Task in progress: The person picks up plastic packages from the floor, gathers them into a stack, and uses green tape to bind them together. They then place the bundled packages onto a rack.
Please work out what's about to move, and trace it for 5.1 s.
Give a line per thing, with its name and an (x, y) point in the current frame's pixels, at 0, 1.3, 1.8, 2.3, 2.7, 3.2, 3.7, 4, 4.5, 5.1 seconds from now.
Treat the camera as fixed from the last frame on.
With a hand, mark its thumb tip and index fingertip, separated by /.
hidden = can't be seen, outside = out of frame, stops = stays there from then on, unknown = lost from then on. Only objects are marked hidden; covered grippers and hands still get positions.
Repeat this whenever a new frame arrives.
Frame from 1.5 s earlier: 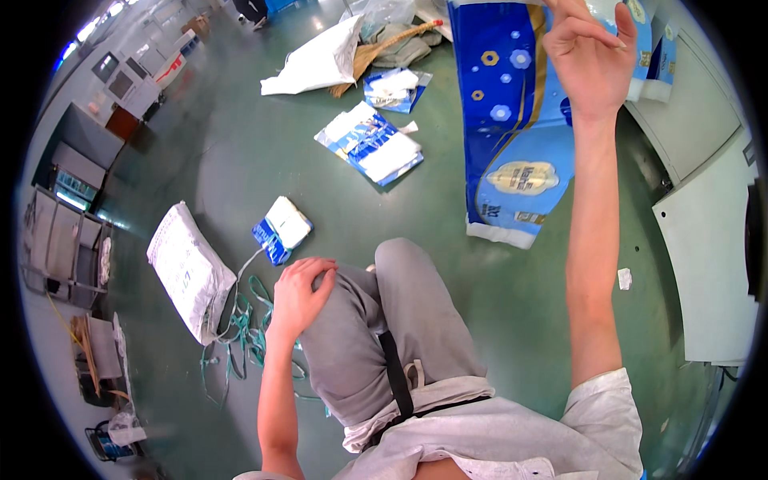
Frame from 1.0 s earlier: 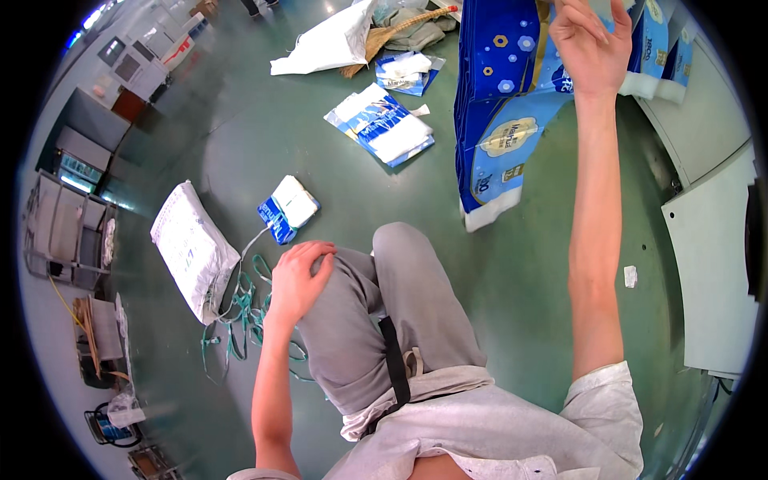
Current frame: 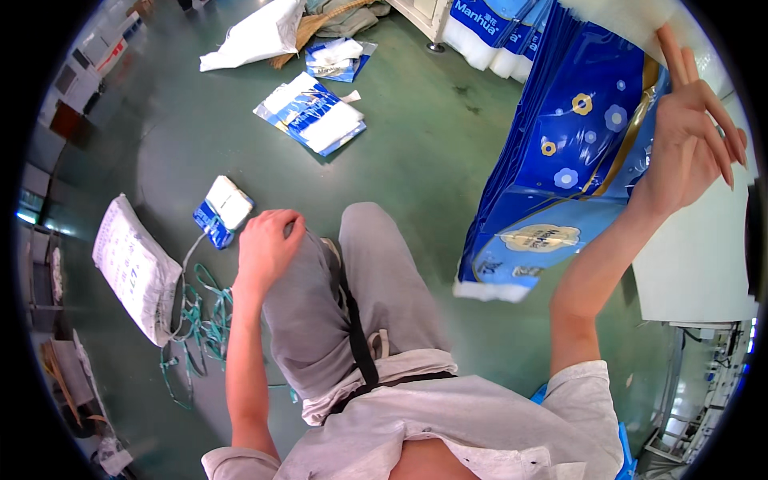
stack of long blue plastic bags: (570, 162) (544, 235) (468, 229) (422, 226) (444, 280) (486, 244) (500, 152) (486, 200) (436, 205) (434, 186)
loosely folded blue and white bags: (310, 114) (310, 114) (310, 114) (310, 114) (310, 114) (310, 114) (310, 114) (310, 114) (310, 114) (296, 75)
left hand: (298, 220)/(295, 219) (307, 213)/(300, 215) (328, 255)/(319, 246) (281, 291)/(277, 280) (298, 243)/(295, 242) (295, 234)/(290, 237) (304, 251)/(299, 250) (280, 208)/(291, 209) (295, 168)/(300, 175) (321, 128)/(324, 134)
right hand: (734, 137)/(661, 31) (686, 306)/(678, 267) (530, 61)/(554, 30) (459, 340)/(454, 329) (494, 338)/(496, 348) (589, 201)/(568, 207) (673, 177)/(653, 137) (617, 280)/(611, 246) (549, 277)/(545, 255) (546, 228)/(539, 212)

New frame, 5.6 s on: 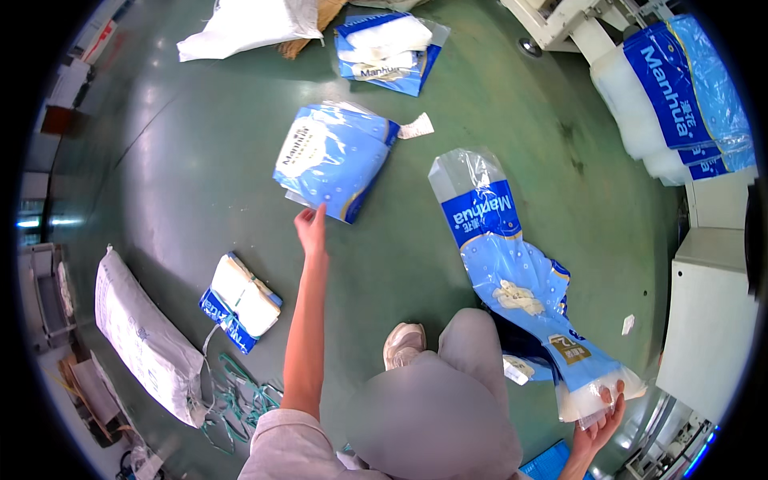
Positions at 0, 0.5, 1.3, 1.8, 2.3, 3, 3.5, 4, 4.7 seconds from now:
stack of long blue plastic bags: (526, 298) (527, 300) (570, 333) (636, 470) outside hidden (626, 428) (575, 410) (480, 366)
loosely folded blue and white bags: (336, 158) (331, 118) (335, 103) stops
left hand: (320, 203)/(313, 210) (347, 140)/(337, 147) (416, 364)/(418, 359) (331, 468)/(375, 452) outside outside outside outside outside
right hand: (622, 400)/(623, 382) (610, 416)/(613, 398) (646, 442)/(654, 417) unknown

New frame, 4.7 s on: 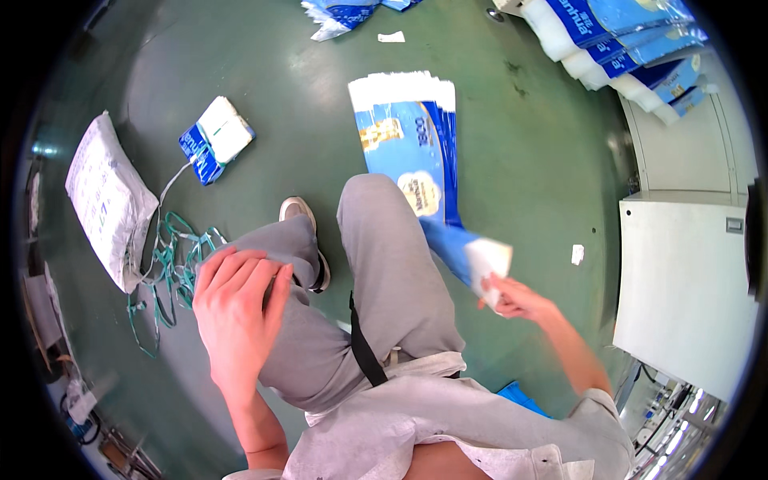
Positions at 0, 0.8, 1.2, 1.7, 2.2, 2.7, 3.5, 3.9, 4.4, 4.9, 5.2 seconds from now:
stack of long blue plastic bags: (422, 192) (536, 166) (618, 84) (584, 260) (489, 208) (408, 172) (498, 170) (569, 30) (535, 233) (472, 157) (444, 129)
left hand: (282, 270)/(272, 272) (294, 250)/(280, 262) (295, 234)/(277, 247) (313, 215)/(290, 225) (313, 261)/(297, 267) (284, 268)/(273, 275) (296, 242)/(281, 253) (285, 244)/(272, 258) (312, 221)/(294, 233) (321, 255)/(302, 258) (312, 311)/(301, 301)
right hand: (493, 274)/(483, 287) (678, 105)/(668, 96) unknown

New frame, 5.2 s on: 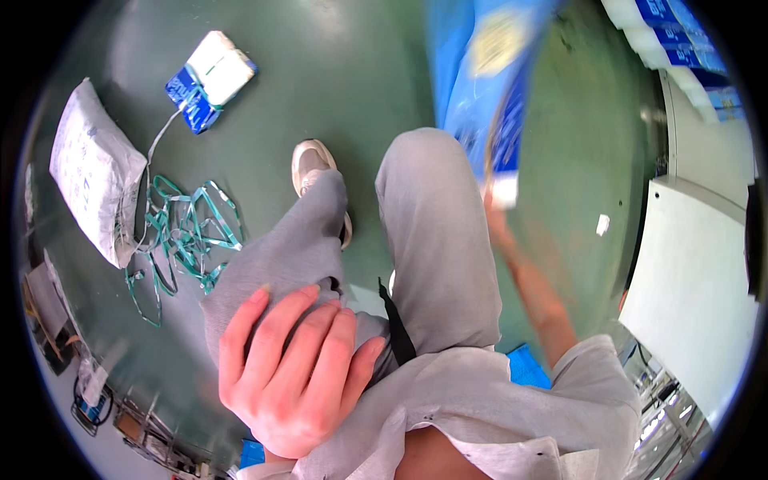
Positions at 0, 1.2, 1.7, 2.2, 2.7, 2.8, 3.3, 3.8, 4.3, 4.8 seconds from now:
stack of long blue plastic bags: (486, 72) (653, 232) (724, 136) (593, 247) hidden (692, 428) (434, 139) (446, 176) (691, 218) hidden
left hand: (354, 327)/(340, 318) (342, 219)/(308, 242) (322, 181)/(294, 191) (357, 141)/(320, 152) (343, 231)/(320, 237) (323, 254)/(306, 254) (321, 333)/(319, 320) (344, 234)/(316, 236) (310, 388)/(317, 372) (123, 303)/(136, 282)

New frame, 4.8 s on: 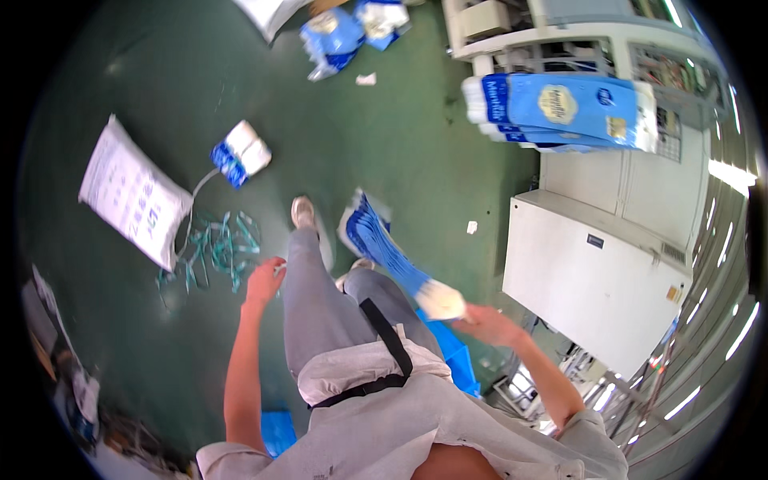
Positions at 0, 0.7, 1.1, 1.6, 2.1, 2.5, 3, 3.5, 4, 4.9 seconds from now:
stack of long blue plastic bags: (386, 250) (438, 211) (492, 184) (538, 139) (584, 104) (592, 93) (588, 96) (585, 90) (587, 98) (586, 99)
left hand: (283, 270)/(283, 264) (445, 237)/(467, 229) (491, 191)/(500, 183) (563, 124)/(571, 120) (610, 90)/(615, 87) (617, 82)/(621, 82) (613, 83)/(615, 82) (612, 84)/(613, 81) (612, 82)/(614, 81) (613, 90)/(615, 82)
right hand: (457, 321)/(458, 305) (459, 242)/(471, 216) (506, 207)/(517, 184) (570, 157)/(579, 146) (621, 118)/(624, 115) (629, 112)/(635, 113) stops

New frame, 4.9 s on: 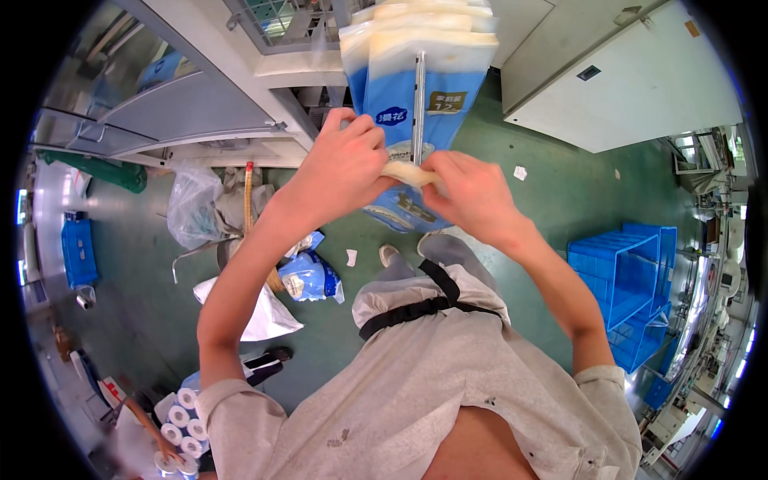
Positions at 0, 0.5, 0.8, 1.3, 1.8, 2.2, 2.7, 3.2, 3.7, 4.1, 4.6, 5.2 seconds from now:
stack of long blue plastic bags: (406, 204) (400, 186) (404, 183) (395, 168) (389, 127) (402, 127) (390, 122) (390, 122) (390, 122) (390, 122) (390, 122) hidden
left hand: (389, 180)/(372, 162) (387, 169)/(371, 152) (392, 168)/(390, 139) (379, 129)/(382, 113) (386, 64)/(382, 42) (388, 62)/(372, 40) (293, 220)/(292, 215) (398, 341)/(398, 339) (493, 378)/(486, 375) (481, 397)/(481, 395) (504, 410)/(506, 411) (443, 367)/(441, 366)
right hand: (430, 185)/(433, 173) (431, 176)/(434, 159) (430, 170)/(435, 160) (420, 147)/(427, 133) (419, 71)/(431, 62) (427, 65)/(438, 61) (439, 266)/(443, 261) (460, 236)/(458, 233) (502, 306)/(498, 293) (524, 344)/(521, 337) (544, 374)/(540, 374) (487, 334)/(485, 332)

